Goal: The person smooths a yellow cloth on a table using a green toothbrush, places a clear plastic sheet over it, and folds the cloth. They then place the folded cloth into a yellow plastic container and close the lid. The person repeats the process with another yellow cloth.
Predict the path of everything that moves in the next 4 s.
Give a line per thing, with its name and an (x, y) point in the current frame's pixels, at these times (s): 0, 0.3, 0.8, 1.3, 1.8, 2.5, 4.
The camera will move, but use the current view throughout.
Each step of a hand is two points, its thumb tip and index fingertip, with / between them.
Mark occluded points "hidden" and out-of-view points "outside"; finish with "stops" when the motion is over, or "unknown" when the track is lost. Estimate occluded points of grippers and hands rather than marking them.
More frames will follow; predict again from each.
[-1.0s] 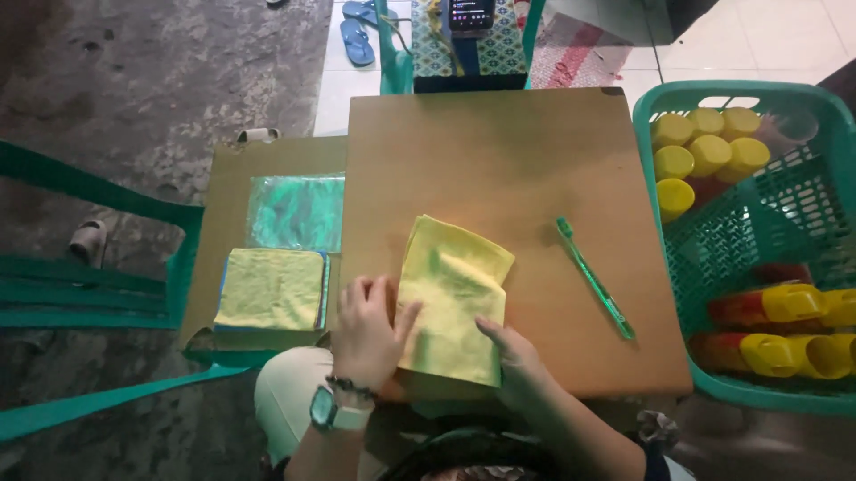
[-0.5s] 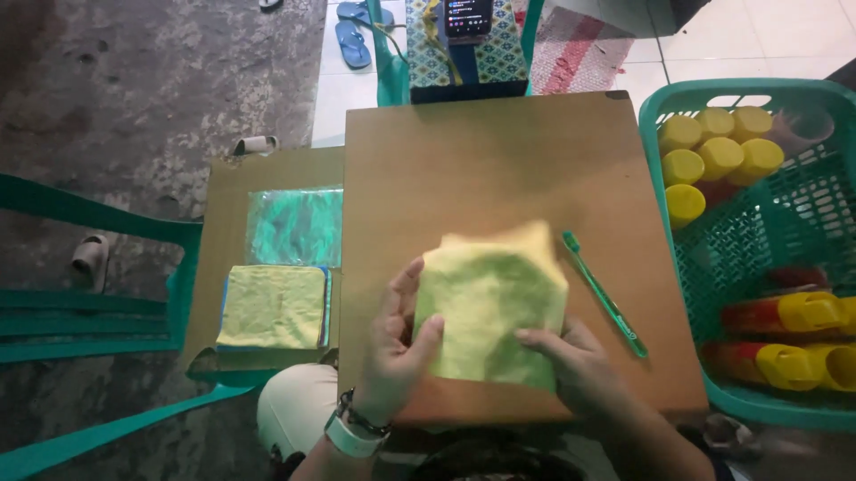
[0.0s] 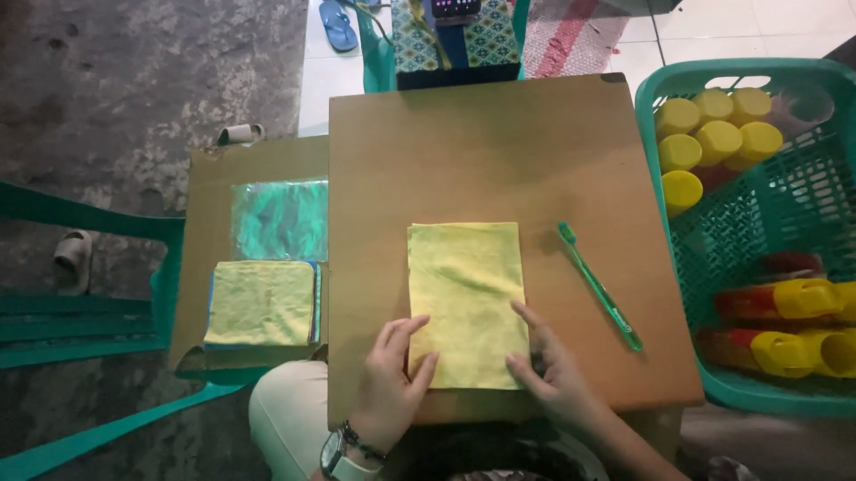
green toothbrush: (599, 287) (599, 287) (547, 302) (505, 232) (538, 267) (561, 345) (521, 289)
left hand: (434, 353)/(428, 317) (430, 352)/(406, 307) (477, 348)/(417, 295) (486, 358)/(405, 297) (496, 367)/(403, 297) (539, 359)/(466, 282) (444, 364)/(417, 341)
right hand: (508, 359)/(514, 304) (580, 313)/(608, 275) (570, 325)/(561, 302) (507, 238)/(517, 240) (550, 267)/(561, 268) (566, 347)/(587, 341) (518, 293)/(543, 293)

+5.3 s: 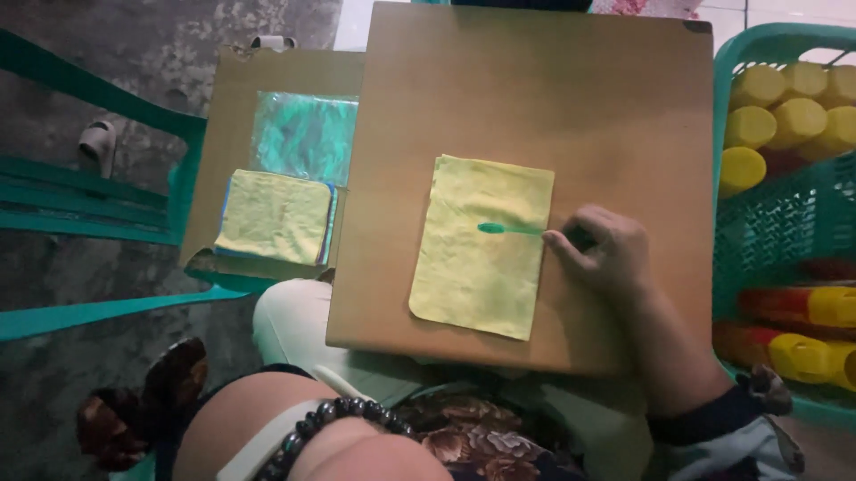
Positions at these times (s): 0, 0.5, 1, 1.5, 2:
green toothbrush: (542, 231) (541, 233) (543, 230) (546, 228) (515, 251)
right hand: (547, 233)/(567, 240) (545, 230)/(567, 240) (547, 229)/(566, 234) (553, 228)/(571, 235) (522, 264)/(523, 259)

